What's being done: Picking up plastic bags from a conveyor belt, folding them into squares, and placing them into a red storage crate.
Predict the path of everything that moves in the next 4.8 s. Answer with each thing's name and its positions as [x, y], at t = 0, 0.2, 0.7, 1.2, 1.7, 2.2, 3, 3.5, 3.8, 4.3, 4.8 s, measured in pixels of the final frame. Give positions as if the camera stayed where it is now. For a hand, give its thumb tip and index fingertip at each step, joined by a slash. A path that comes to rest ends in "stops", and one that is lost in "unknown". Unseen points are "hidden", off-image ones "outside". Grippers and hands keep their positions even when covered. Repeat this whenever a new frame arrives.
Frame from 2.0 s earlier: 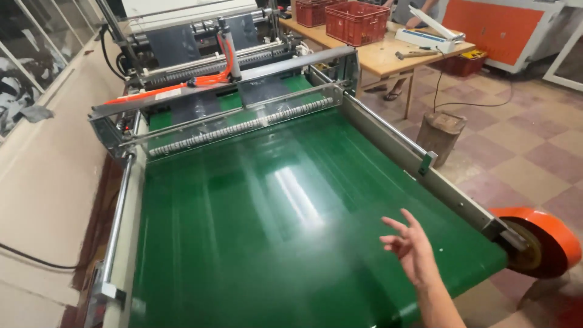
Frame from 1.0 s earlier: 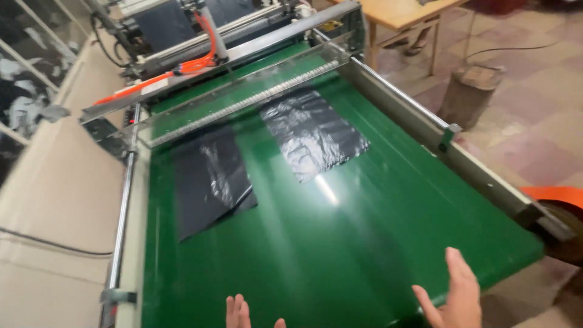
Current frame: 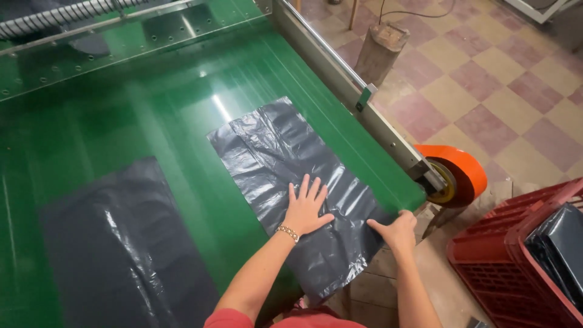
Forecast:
black plastic bag: [297, 193] [298, 194] [284, 177] [285, 167] [308, 175] [297, 189] [271, 156] [270, 149] [266, 148] [267, 139] [278, 162]
left hand: [334, 219]/[325, 189] [338, 227]/[332, 197] [249, 182]/[276, 192] [256, 180]/[250, 174] [291, 204]/[295, 212] [327, 217]/[312, 189] [235, 168]/[270, 175] [235, 152]/[230, 156] [232, 150]/[219, 143] [267, 146]/[265, 146] [240, 172]/[236, 168]
right hand: [367, 223]/[402, 214] [376, 224]/[396, 227] [346, 170]/[345, 170] [309, 130]/[309, 134] [371, 212]/[377, 213] [362, 199]/[363, 197] [317, 131]/[306, 143] [282, 102]/[289, 103] [279, 120]/[296, 102] [285, 109]/[284, 100] [321, 154]/[317, 151]

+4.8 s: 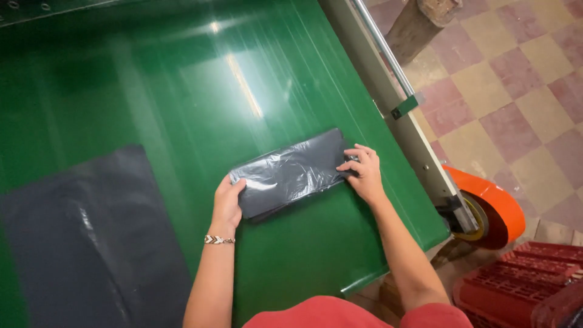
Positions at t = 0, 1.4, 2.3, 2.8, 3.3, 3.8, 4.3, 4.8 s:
black plastic bag: [291, 175] [318, 187] [304, 190] stops
black plastic bag: [91, 246] [91, 246] [115, 285] [127, 271] [123, 249] [101, 316] [130, 302] outside
left hand: [244, 179]/[240, 171] [293, 186]/[287, 182] [160, 323]/[131, 295] [70, 251]/[106, 241] [12, 246]/[73, 233] outside/[68, 247] [61, 264]/[57, 261] outside
right hand: [342, 171]/[339, 168] [332, 201]/[328, 198] [136, 163]/[132, 127] [122, 158]/[122, 141] [119, 117]/[113, 105] [142, 286]/[98, 265] outside outside

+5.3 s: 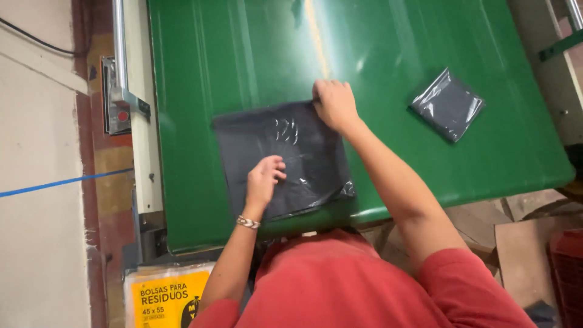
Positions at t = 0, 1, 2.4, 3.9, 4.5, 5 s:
black plastic bag: [447, 104] [447, 104] [447, 104] [452, 103] [453, 109] [514, 121]
black plastic bag: [284, 159] [292, 186] [308, 173] [525, 153] [465, 104] [531, 119]
left hand: [268, 162]/[281, 159] [302, 168]/[299, 143] [284, 185]/[278, 183] [437, 84]/[430, 83] [466, 82]/[433, 84] [514, 103]/[506, 80]
right hand: [316, 104]/[318, 97] [333, 172]/[340, 141] [330, 187]/[337, 194] [523, 143]/[518, 143] [455, 95]/[452, 92] [527, 111]/[523, 100]

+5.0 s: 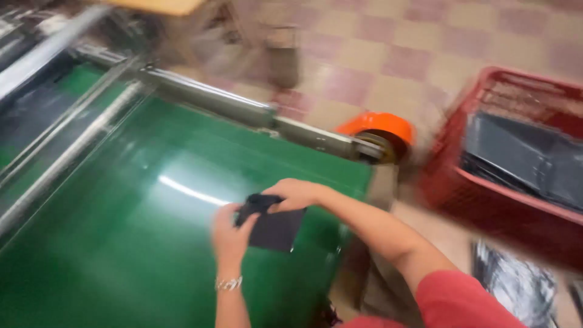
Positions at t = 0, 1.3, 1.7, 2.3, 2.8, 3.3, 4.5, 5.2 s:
black plastic bag: hidden [234, 229] [234, 229] [215, 270] [190, 296] [205, 256] [216, 255] [231, 256]
left hand: [257, 215]/[239, 208] outside [366, 326]/[345, 303] [309, 321]/[289, 302] outside [180, 264]/[179, 267] [166, 276]/[204, 251] [238, 254]/[216, 246]
right hand: [269, 212]/[263, 205] outside [368, 257]/[363, 238] [321, 223]/[331, 207] [311, 224]/[304, 216] [255, 191]/[246, 184] [226, 208]/[223, 205] [241, 256]/[225, 241]

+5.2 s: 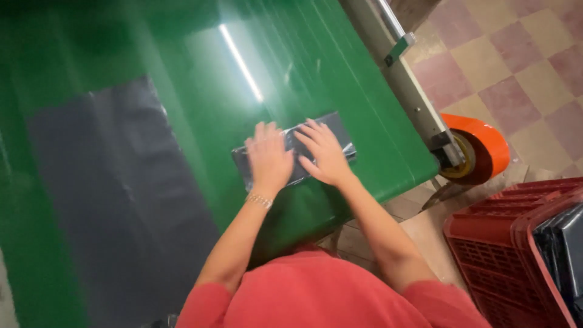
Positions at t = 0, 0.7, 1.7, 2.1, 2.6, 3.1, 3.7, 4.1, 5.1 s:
black plastic bag: [293, 150] [301, 161] [317, 160] [311, 155] stops
black plastic bag: [118, 205] [118, 205] [118, 205] [130, 196] [126, 189] [134, 147] [142, 139] [127, 158] [141, 171]
left hand: [290, 152]/[280, 130] [283, 202]/[280, 199] [292, 180]/[275, 167] [192, 307]/[176, 273] [106, 298]/[107, 291] [5, 138]/[30, 142] [92, 125]/[80, 116] [11, 136]/[60, 131] [120, 226]/[114, 224]
right hand: [298, 157]/[294, 133] [288, 197]/[280, 183] [338, 186]/[344, 178] [232, 284]/[200, 262] [205, 279]/[195, 260] [135, 102]/[138, 98] [148, 86]/[151, 76] [143, 134]/[135, 129] [135, 218]/[117, 204]

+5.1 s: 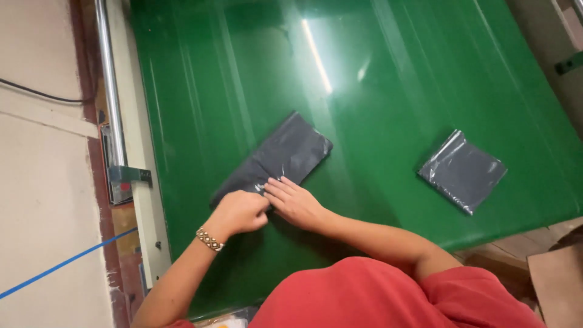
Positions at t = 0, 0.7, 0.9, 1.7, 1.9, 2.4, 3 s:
black plastic bag: [462, 171] [462, 171] [462, 171] [469, 173] [463, 172] [473, 184] outside
black plastic bag: [273, 162] [281, 159] [281, 160] [467, 170] [462, 169] [471, 180] outside
left hand: [265, 214]/[258, 212] [267, 153]/[253, 153] [271, 159]/[260, 157] [457, 148]/[440, 143] [451, 146]/[436, 143] [467, 163]/[460, 154] outside
right hand: [275, 208]/[265, 194] [297, 169]/[298, 165] [299, 177]/[298, 171] [487, 178]/[522, 166] [481, 176]/[513, 161] [476, 183]/[531, 164] outside

